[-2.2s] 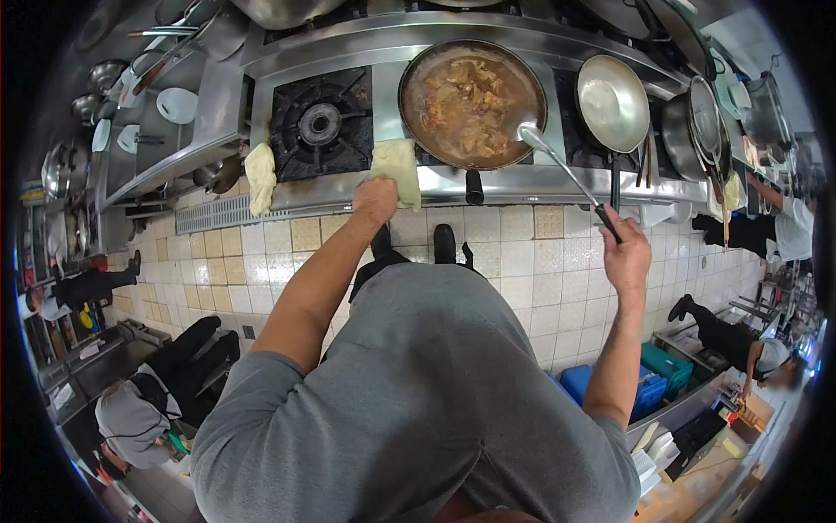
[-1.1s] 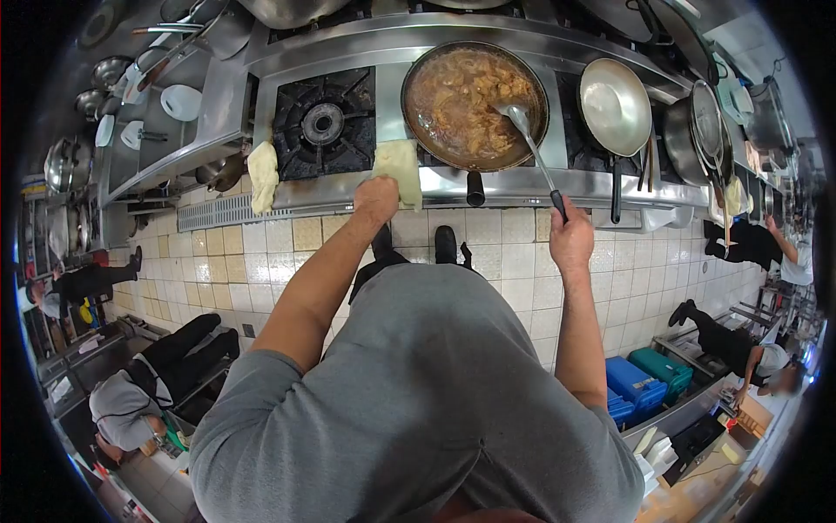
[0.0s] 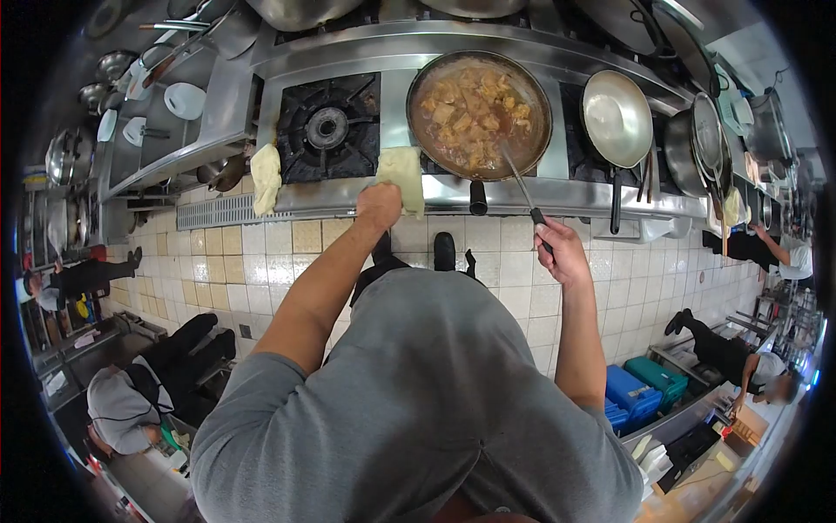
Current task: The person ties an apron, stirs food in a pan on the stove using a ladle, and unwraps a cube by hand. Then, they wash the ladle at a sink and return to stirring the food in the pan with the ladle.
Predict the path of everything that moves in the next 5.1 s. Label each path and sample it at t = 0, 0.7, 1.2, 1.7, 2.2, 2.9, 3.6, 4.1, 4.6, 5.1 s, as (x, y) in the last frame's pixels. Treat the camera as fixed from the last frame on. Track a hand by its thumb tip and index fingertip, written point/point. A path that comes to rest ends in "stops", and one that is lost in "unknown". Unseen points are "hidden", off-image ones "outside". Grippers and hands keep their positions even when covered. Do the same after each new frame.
long metal ladle with black handle: (515, 173) (520, 153) (498, 155) (508, 140) (521, 150) (565, 177) (535, 120) (570, 161) (563, 170) (555, 172)
right hand: (539, 226)/(535, 229) (542, 223)/(546, 202) (532, 219)/(538, 195) (547, 200)/(546, 177) (580, 211)/(568, 185) (618, 248)/(615, 223) (566, 181)/(566, 156) (607, 226)/(610, 201) (596, 234)/(597, 210) (585, 230)/(587, 209)

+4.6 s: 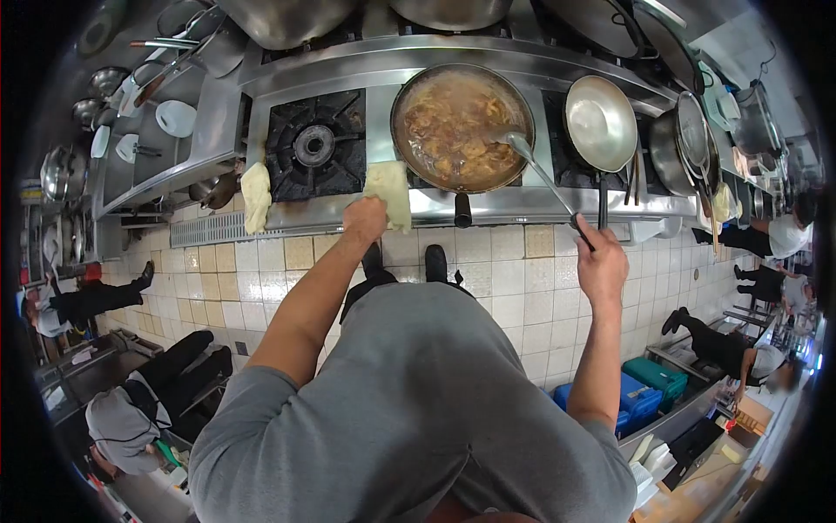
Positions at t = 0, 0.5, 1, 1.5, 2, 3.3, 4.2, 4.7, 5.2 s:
long metal ladle with black handle: (545, 179) (537, 181) (539, 162) (538, 168) (517, 196) (522, 212) (512, 195) (524, 208) (514, 166)
right hand: (580, 241)/(580, 217) (570, 237)/(570, 216) (567, 220)/(569, 199) (566, 227)/(568, 205) (555, 252)/(555, 232) (566, 267)/(564, 246) (556, 250)/(554, 230) (563, 265)/(561, 244) (545, 224)/(545, 203)

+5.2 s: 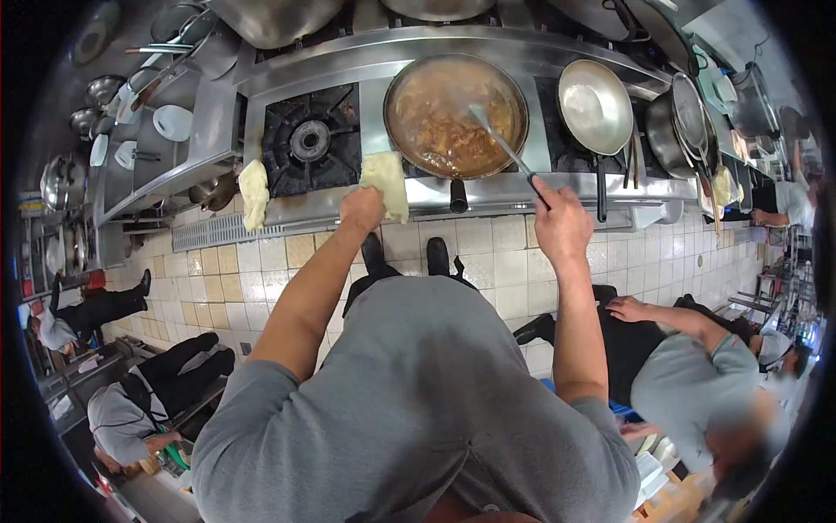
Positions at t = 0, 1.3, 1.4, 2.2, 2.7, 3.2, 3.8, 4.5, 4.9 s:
long metal ladle with black handle: (507, 148) (484, 116) (487, 117) (525, 136) (537, 135) (521, 161) (507, 153) (500, 128) (485, 149)
right hand: (541, 204)/(539, 184) (516, 167)/(514, 147) (518, 167)/(516, 148) (543, 190)/(548, 173) (537, 205)/(544, 205) (513, 219)/(517, 231) (507, 221)/(514, 236) (528, 175)/(528, 163) (514, 199)/(514, 185)

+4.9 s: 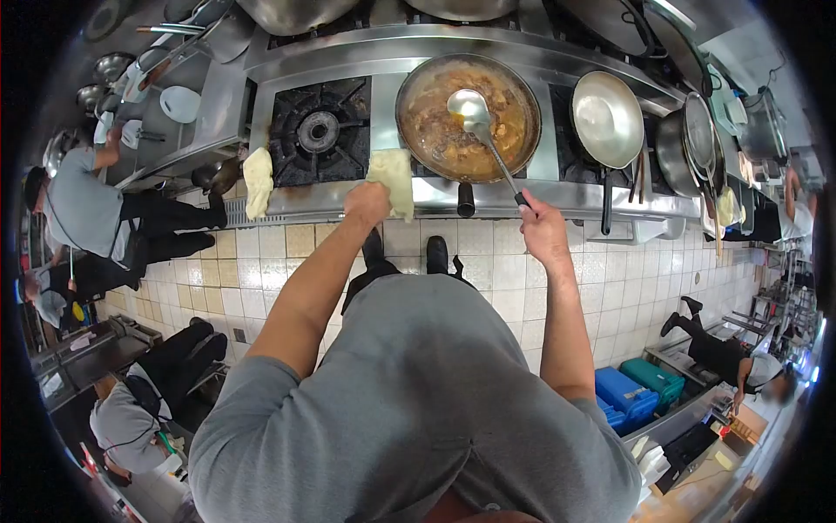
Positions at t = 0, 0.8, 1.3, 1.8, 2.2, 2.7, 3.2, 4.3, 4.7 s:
long metal ladle with black handle: (496, 154) (502, 165) (534, 190) (514, 173) (502, 151) (504, 157) (513, 170) (529, 116) (489, 124)
right hand: (522, 206)/(523, 193) (532, 225)/(531, 207) (567, 254)/(567, 236) (551, 236)/(552, 220) (524, 206)/(527, 193) (527, 215)/(524, 202) (539, 230)/(534, 217) (554, 169)/(559, 149) (526, 187)/(522, 165)

